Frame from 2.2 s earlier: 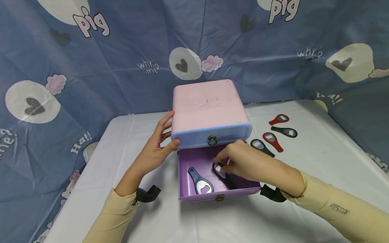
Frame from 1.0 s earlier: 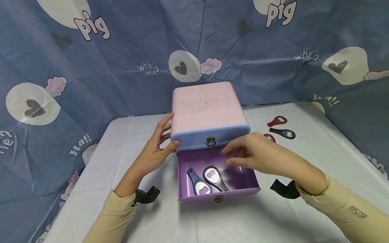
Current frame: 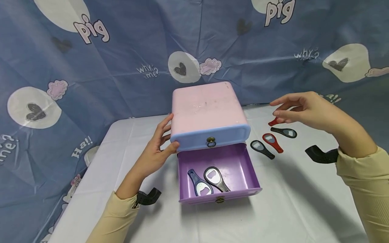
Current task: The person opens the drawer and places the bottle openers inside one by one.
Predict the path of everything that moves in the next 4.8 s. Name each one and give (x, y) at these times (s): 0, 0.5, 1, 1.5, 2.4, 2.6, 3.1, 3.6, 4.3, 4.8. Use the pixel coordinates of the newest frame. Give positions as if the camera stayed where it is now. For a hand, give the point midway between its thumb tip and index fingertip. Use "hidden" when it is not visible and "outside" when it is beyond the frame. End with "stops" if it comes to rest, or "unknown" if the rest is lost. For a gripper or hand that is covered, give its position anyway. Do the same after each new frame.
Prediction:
black bottle opener: (285, 132) (285, 132) (285, 132) (285, 132) (284, 133) (286, 132) (290, 134) (294, 135) (292, 132) (292, 132)
right hand: (268, 111) (278, 112) (283, 122) (283, 128) (284, 135) (286, 135) (289, 134) (294, 136) stops

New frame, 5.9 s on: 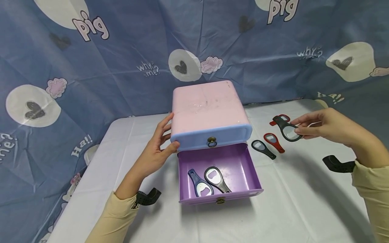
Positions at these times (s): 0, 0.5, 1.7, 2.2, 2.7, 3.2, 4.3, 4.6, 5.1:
black bottle opener: (288, 129) (284, 130) (267, 145) (264, 150) (262, 157) (251, 161) (222, 169) (220, 172) (220, 175)
right hand: (288, 128) (284, 129) (268, 145) (266, 149) (264, 155) (254, 158) (229, 168) stops

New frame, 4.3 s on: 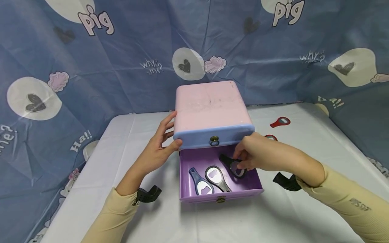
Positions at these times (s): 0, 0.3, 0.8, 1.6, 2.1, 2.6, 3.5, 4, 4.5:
purple drawer with ring pull: (219, 176) (219, 176) (219, 176) (219, 176) (219, 176) (220, 177) (220, 174) (217, 166) (215, 160)
right hand: (231, 168) (230, 170) (230, 168) (227, 201) (224, 231) (219, 225) (221, 206) (214, 193) (210, 178)

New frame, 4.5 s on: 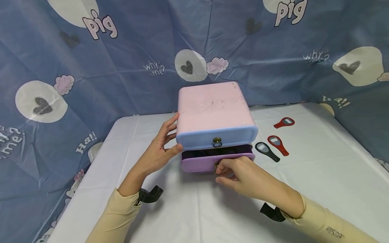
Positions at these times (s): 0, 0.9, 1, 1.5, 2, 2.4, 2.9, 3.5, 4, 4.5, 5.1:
purple drawer with ring pull: hidden (215, 165) (215, 165) (215, 165) (215, 165) (215, 165) (216, 164) (218, 170) (218, 177) (219, 185) (219, 191)
right hand: (213, 179) (212, 168) (212, 169) (217, 179) (215, 183) (215, 185) (212, 182) (214, 191) (215, 205) (218, 225) (219, 240)

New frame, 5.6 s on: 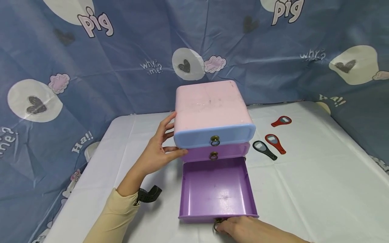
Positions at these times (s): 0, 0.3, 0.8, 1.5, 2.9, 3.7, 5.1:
right hand: (214, 242) (216, 242) outside (219, 227) (255, 145) (256, 147) (260, 144)

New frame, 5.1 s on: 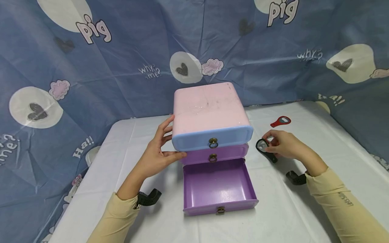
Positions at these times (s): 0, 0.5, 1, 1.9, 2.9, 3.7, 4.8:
black bottle opener: (266, 149) (268, 142) (268, 138) (265, 142) (225, 181) (201, 192) (199, 195)
right hand: (259, 145) (262, 137) (264, 132) (259, 137) (217, 177) (192, 186) (192, 193)

